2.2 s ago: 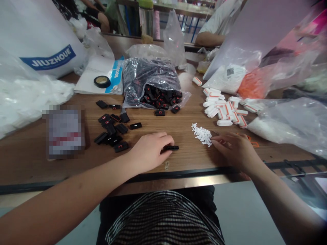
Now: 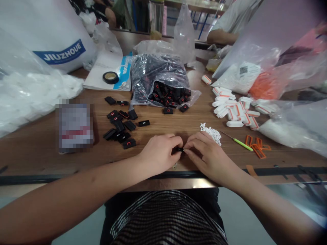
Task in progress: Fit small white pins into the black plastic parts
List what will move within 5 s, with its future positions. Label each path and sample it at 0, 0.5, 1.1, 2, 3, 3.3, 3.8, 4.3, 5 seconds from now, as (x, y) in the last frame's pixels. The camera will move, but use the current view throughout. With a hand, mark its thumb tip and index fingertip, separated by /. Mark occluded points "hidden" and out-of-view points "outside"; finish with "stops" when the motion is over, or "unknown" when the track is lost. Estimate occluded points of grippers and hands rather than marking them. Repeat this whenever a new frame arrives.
black plastic part: (168, 111) (168, 111) (168, 111) (168, 111) (168, 111) (168, 111) (170, 117) (177, 135) (180, 140)
left hand: (178, 152)/(180, 151) (177, 152)/(180, 151) (179, 152)/(180, 151) (178, 152)/(180, 151) (179, 155)/(180, 154) (178, 155)/(179, 154) (186, 159)/(180, 151) (175, 139)/(179, 138) (177, 143)/(180, 141)
right hand: (187, 149)/(187, 153) (187, 153)/(182, 152) (223, 144)/(221, 145) (226, 145)/(227, 148) (190, 156)/(183, 154) (190, 140)/(185, 138) (172, 119)/(171, 117) (184, 132)/(181, 135) (223, 147)/(224, 150)

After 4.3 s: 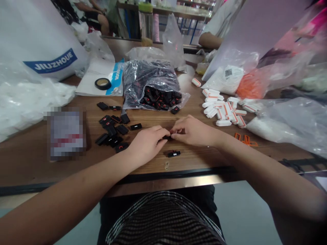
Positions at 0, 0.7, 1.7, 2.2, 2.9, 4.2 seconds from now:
black plastic part: (168, 137) (171, 142) (167, 143) stops
left hand: (166, 141)/(170, 139) (168, 145)/(172, 142) stops
right hand: (174, 134)/(172, 136) (213, 146)/(214, 149) (174, 142)/(173, 145) stops

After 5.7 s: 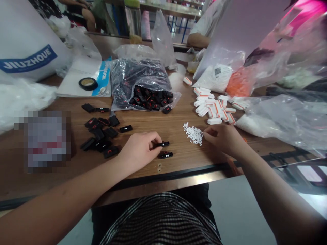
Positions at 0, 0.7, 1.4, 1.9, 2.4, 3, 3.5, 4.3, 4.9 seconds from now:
black plastic part: (167, 110) (167, 110) (167, 110) (167, 110) (167, 110) (167, 110) (166, 119) (154, 131) (156, 136)
left hand: (160, 148)/(160, 146) (159, 149)/(160, 146) (160, 149)/(160, 147) (160, 149)/(161, 147) (159, 149)/(161, 148) (160, 151)/(160, 149) (156, 145)/(158, 142) (154, 136)/(156, 131) (155, 139)/(159, 135)
right hand: (205, 134)/(205, 137) (210, 138)/(208, 140) (210, 139)/(207, 140) (173, 143)/(173, 146) (168, 147)/(166, 149) (174, 113)/(168, 111) (169, 123)/(164, 118) (158, 130)/(157, 133) (207, 140)/(207, 143)

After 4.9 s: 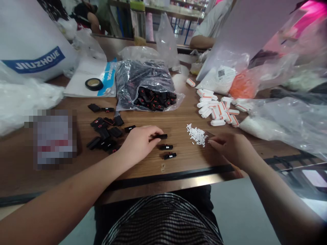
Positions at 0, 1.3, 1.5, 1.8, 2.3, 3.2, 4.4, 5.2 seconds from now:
right hand: (210, 142)/(210, 144) (166, 137)/(166, 140) (166, 138)/(166, 141) (166, 138)/(163, 141) (205, 129)/(204, 132) (211, 138)/(209, 138) (181, 135)/(182, 137) (167, 138)/(168, 139)

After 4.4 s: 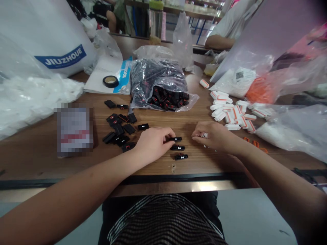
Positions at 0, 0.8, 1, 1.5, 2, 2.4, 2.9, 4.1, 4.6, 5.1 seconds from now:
green-handled pick tool: (239, 144) (239, 144) (239, 144) (240, 144) (240, 145) (239, 139) (203, 134) (203, 127) stops
right hand: (193, 137)/(194, 139) (179, 139)/(180, 140) (179, 139)/(180, 140) (193, 137)/(189, 135) (235, 143)/(236, 145) (224, 136)/(219, 133) (194, 133)/(189, 131) (197, 120)/(194, 130) (196, 122)/(193, 131) (196, 124)/(193, 131)

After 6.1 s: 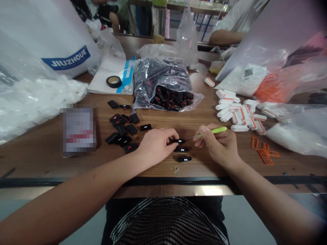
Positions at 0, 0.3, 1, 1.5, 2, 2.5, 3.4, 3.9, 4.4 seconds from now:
black plastic part: (178, 141) (178, 141) (178, 141) (178, 141) (178, 142) (178, 142) (176, 140) (166, 137) (155, 133)
green-handled pick tool: (209, 133) (210, 133) (214, 135) (211, 134) (209, 134) (212, 135) (220, 135) (222, 139) (217, 141)
left hand: (176, 144)/(178, 142) (176, 144)/(178, 142) (176, 145)/(178, 143) (176, 145)/(178, 143) (176, 145)/(178, 143) (176, 145)/(178, 143) (171, 143)/(174, 141) (175, 151)/(180, 144) (179, 151)/(183, 148)
right hand: (200, 127)/(197, 136) (200, 127)/(196, 137) (201, 133)/(196, 140) (200, 130)/(197, 138) (200, 130)/(196, 138) (200, 130)/(197, 139) (205, 130)/(200, 138) (209, 134)/(205, 144) (206, 135)/(202, 144)

